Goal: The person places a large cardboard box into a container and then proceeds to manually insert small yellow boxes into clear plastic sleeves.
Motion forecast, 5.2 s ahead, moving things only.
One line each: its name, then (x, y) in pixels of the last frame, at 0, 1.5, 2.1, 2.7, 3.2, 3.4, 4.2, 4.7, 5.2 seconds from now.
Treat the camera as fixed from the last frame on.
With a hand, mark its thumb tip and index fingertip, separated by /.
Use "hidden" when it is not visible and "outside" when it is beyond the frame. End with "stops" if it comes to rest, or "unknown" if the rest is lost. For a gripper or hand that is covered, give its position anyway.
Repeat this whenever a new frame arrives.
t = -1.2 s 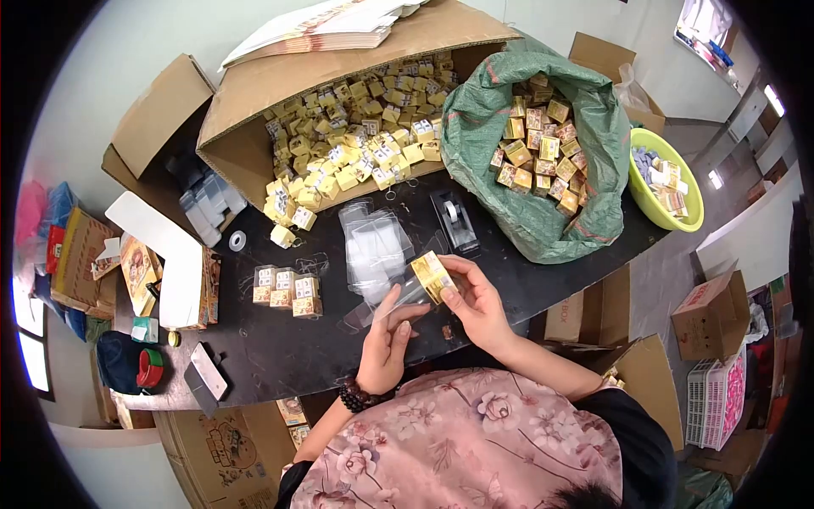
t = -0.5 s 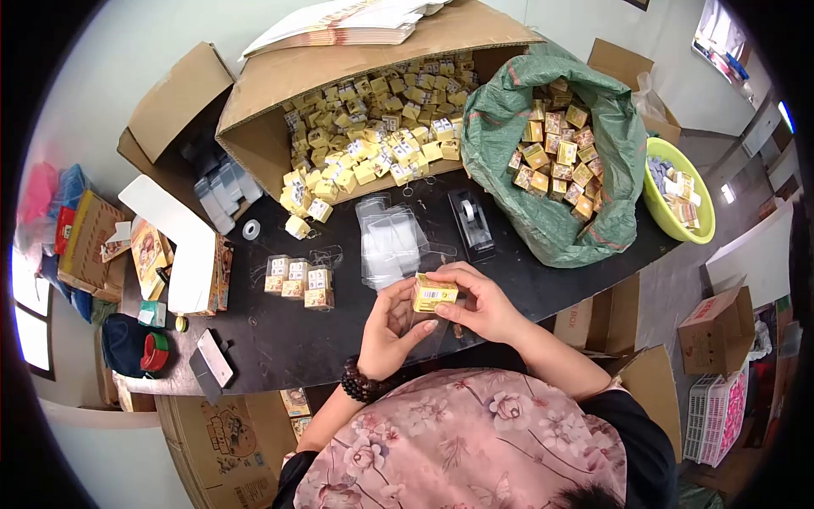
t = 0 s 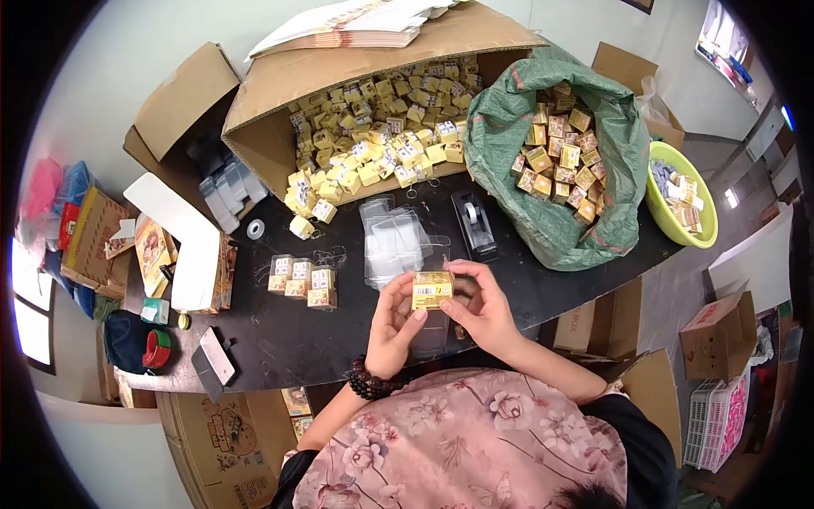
small yellow printed box: (432, 290) (473, 298) (475, 276) (475, 280) (421, 310) (378, 379) (366, 298) (397, 330) (413, 335)
clear plastic sleeve: (431, 318) (469, 314) (473, 297) (468, 299) (436, 328) (407, 368) (373, 287) (397, 316) (407, 321)
pale yellow keychain toy: (406, 176) (406, 176) (406, 176) (406, 176) (406, 176) (407, 172) (403, 269) (401, 307) (409, 306)
piece of clear tape: hidden (485, 243) (491, 264) (483, 287) hidden hidden hidden hidden hidden
left hand: (429, 316)/(413, 274) (469, 297)/(471, 284) (473, 278)/(472, 265) (472, 303)/(474, 287) (416, 321)/(405, 306) (375, 385)/(388, 352) (377, 309)/(355, 272) (417, 339)/(397, 295) (418, 342)/(411, 294)
right hand: (446, 300)/(444, 273) (487, 242)/(488, 244) (493, 260)/(493, 264) (488, 285)/(486, 295) (435, 285)/(449, 275) (406, 182)/(408, 159) (409, 291)/(395, 247) (426, 321)/(409, 312) (428, 324)/(413, 302)

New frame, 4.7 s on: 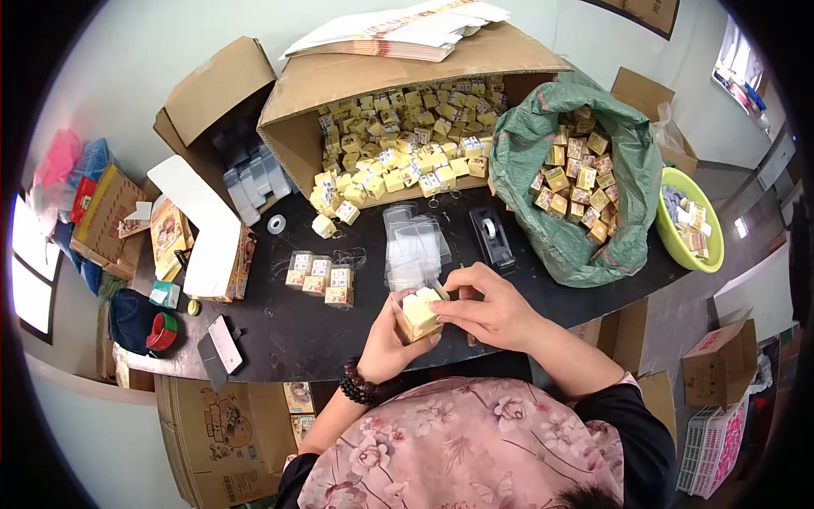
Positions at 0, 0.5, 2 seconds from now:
small yellow printed box: (417, 328) (433, 333) (483, 309)
clear plastic sleeve: (418, 314) (430, 318) (490, 299)
pale yellow keychain toy: (421, 308) (428, 308) (491, 293)
left hand: (436, 338)/(420, 294) (438, 340)/(434, 295) (493, 279)/(494, 261)
right hand: (448, 319)/(435, 309) (451, 321)/(440, 298) (505, 255)/(506, 253)

